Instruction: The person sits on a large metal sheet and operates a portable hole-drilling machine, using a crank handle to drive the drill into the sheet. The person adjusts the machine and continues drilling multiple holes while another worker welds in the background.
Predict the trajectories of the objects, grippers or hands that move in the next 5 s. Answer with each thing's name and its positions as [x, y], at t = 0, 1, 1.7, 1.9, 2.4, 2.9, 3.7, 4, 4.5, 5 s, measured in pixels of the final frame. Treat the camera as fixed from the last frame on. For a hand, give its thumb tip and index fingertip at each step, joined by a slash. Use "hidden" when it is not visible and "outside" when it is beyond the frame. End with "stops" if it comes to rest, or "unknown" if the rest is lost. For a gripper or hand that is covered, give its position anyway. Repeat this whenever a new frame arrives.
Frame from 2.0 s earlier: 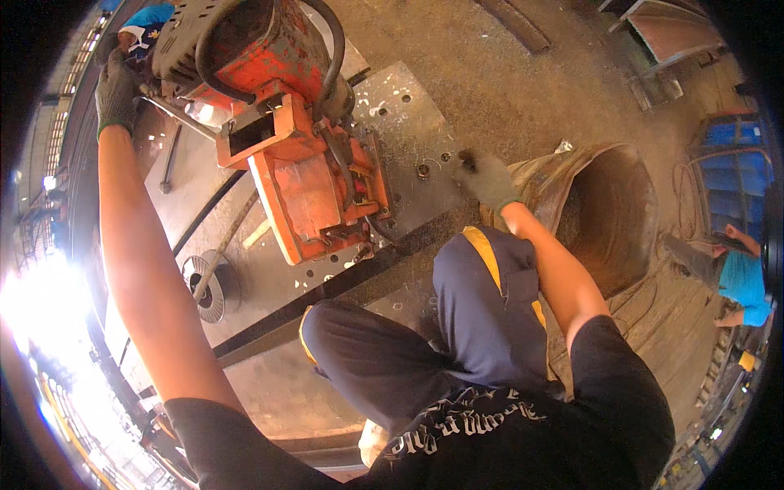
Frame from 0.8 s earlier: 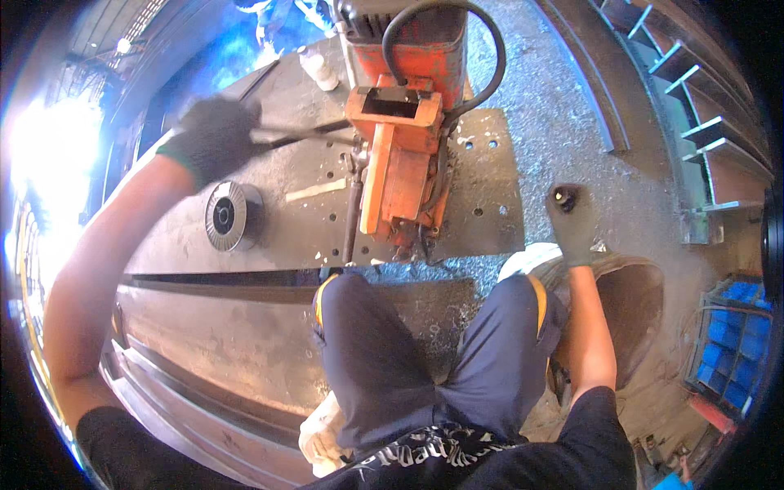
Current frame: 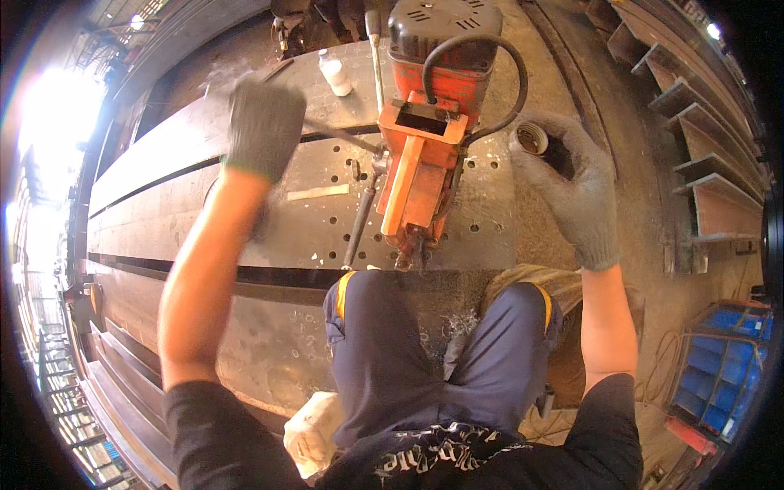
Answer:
three-spoke drill crank handle: [376, 154] [358, 164] [348, 167] [345, 166] [344, 167] [346, 166] [347, 166] [357, 164] [359, 158] [379, 159]
small dark bottle with threaded neck: [540, 143] [429, 87] [428, 92] [429, 91] [430, 90] [428, 91] [437, 77] [489, 104] [551, 172] [537, 155]
left hand: [283, 108]/[277, 113] [310, 223]/[298, 228] [312, 225]/[300, 228] [312, 226]/[301, 229] [311, 227]/[302, 228] [311, 229]/[302, 230] [310, 229]/[302, 232] [310, 226]/[300, 229] [292, 163]/[284, 166] [332, 240]/[328, 242]
right hand: [512, 152]/[523, 124] [414, 102]/[430, 74] [413, 105]/[431, 76] [413, 103]/[430, 76] [414, 101]/[431, 73] [413, 101]/[428, 77] [418, 88]/[439, 64] [467, 112]/[495, 80] [527, 175]/[566, 145] [511, 167]/[545, 134]

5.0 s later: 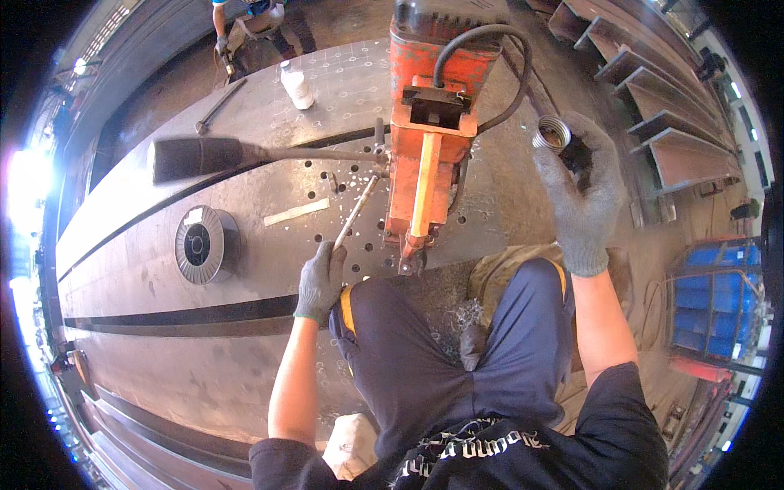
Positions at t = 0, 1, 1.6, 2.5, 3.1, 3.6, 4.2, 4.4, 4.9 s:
three-spoke drill crank handle: [377, 162] [382, 161] [378, 166] [380, 163] [378, 164] [374, 169] [380, 159] [382, 165] [353, 173]
small dark bottle with threaded neck: [561, 140] [539, 122] [567, 134] [501, 115] [540, 135] [562, 166] [590, 194] [602, 192] [616, 196]
left hand: [341, 252]/[335, 255] [330, 217]/[311, 227] [355, 226]/[346, 227] [346, 249]/[335, 255] [345, 251]/[334, 257] [329, 260]/[312, 269] [293, 138]/[273, 130] [310, 235]/[291, 237] [343, 241]/[334, 247]
right hand: [540, 152]/[565, 121] [523, 134]/[543, 100] [548, 143]/[567, 115] [483, 128]/[483, 94] [526, 148]/[526, 120] [545, 169]/[554, 149] [574, 194]/[581, 177] [585, 192]/[594, 178] [601, 198]/[616, 180]

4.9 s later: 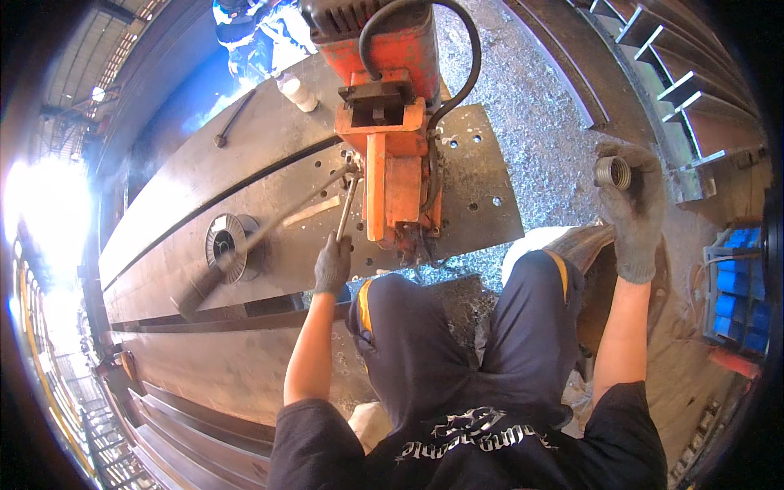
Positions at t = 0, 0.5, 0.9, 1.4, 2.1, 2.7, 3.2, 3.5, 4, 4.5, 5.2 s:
three-spoke drill crank handle: [350, 170] [348, 161] [349, 164] [346, 163] [361, 169] [355, 165] [346, 164] [349, 172] [345, 162] [353, 169] [366, 173]
small dark bottle with threaded neck: [617, 174] [617, 174] [628, 200] [622, 171] [549, 161] [553, 157] [589, 171] [601, 151] [605, 136] [615, 136] [585, 120]
left hand: [345, 238]/[340, 243] [268, 126]/[234, 131] [306, 59]/[298, 52] [263, 108]/[246, 123] [358, 210]/[352, 213] [276, 229]/[262, 225] [262, 136]/[251, 124] [325, 266]/[317, 262] [212, 210]/[238, 157] [215, 287]/[250, 262] [370, 236]/[356, 230]
right hand: [598, 177]/[616, 153] [599, 181]/[619, 149] [610, 202]/[628, 175] [604, 169]/[621, 149] [527, 178]/[543, 139] [524, 176]/[548, 128] [565, 178]/[587, 140] [580, 157]/[599, 128] [590, 142]/[606, 112] [596, 141]/[612, 114] [563, 134]/[577, 94]

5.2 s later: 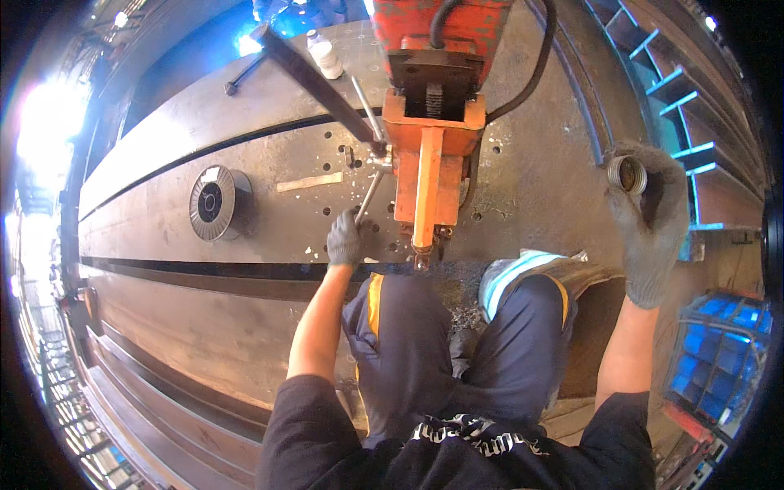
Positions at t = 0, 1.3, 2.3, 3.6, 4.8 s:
three-spoke drill crank handle: [381, 157] [441, 141] [446, 141] stops
small dark bottle with threaded neck: [633, 178] [456, 27] [452, 33] [448, 37] [442, 34]
left hand: [369, 221]/[356, 212] [381, 227]/[372, 220] stops
right hand: [610, 183]/[634, 152] [442, 41]/[444, 15] [440, 47]/[443, 20] [433, 50]/[438, 20] [429, 48]/[435, 19]

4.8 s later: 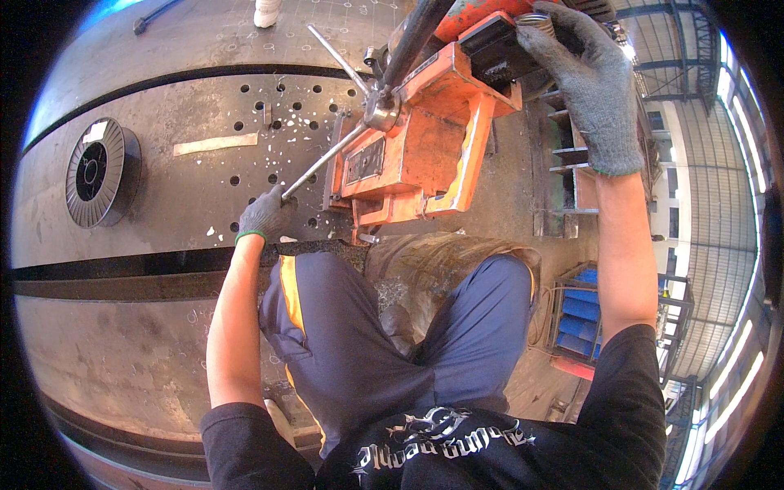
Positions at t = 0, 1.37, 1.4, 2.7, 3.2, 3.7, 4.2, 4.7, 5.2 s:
three-spoke drill crank handle: [381, 110] [387, 110] [386, 110] [387, 111] [384, 109] [379, 109] [357, 116] [373, 111] [416, 113]
small dark bottle with threaded neck: [541, 27] [539, 21] [538, 21] [539, 15] [546, 11] [585, 43] [609, 174] [603, 165] [596, 134]
left hand: [295, 202]/[280, 194] [294, 202]/[283, 192] [294, 202]/[282, 192] [295, 203]/[282, 190] [293, 202]/[280, 197] [294, 201]/[281, 195] [283, 239]/[269, 237] [297, 303]/[275, 307] [306, 285]/[267, 289]
right hand: [529, 31]/[533, 10] [528, 27]/[535, 9] [527, 27]/[534, 8] [523, 16]/outside [532, 14]/outside [579, 49]/[582, 28] [605, 173]/[614, 160] [599, 166]/[609, 154] [587, 136]/[596, 119]

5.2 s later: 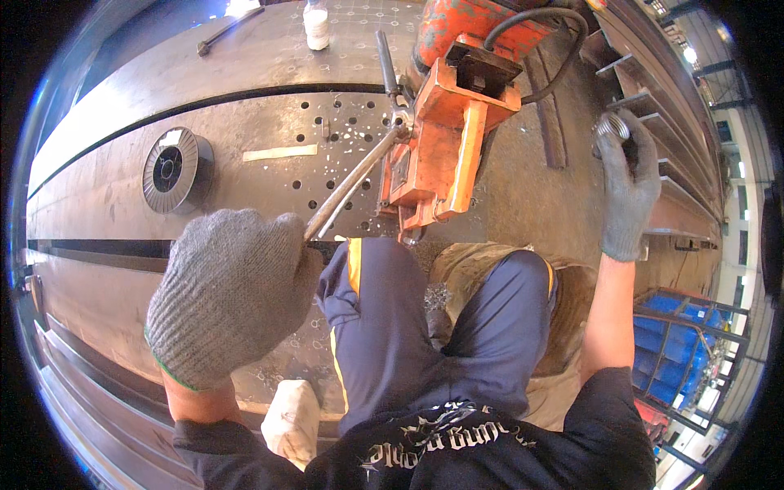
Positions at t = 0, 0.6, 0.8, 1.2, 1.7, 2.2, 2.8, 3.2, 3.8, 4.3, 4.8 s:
three-spoke drill crank handle: [398, 126] [387, 131] [378, 134] [372, 136] [360, 141] [385, 133] [400, 129] [390, 127] [430, 130] [425, 128] [388, 127]
small dark bottle with threaded neck: [616, 131] [502, 38] [499, 38] [490, 37] [488, 36] [516, 30] [621, 153] [604, 154] [599, 161] [572, 126] [551, 74]
left hand: [306, 257]/[279, 256] [314, 259]/[287, 256] [316, 257]/[288, 257] [315, 250]/[286, 253] [323, 251]/[292, 256] [316, 265]/[295, 264] [333, 259]/[328, 250] [339, 232]/[330, 226] [272, 148]/[263, 142] [291, 236]/[271, 225] [315, 274]/[315, 277]
right hand: [604, 133]/[616, 116] [495, 51]/[496, 23] [489, 50]/[490, 22] [480, 46]/[483, 29] [480, 41]/[486, 27] [503, 38]/[515, 14] [617, 151]/[630, 140] [599, 153]/[616, 139] [587, 160]/[595, 147] [563, 134]/[573, 113] [544, 77]/[542, 67]

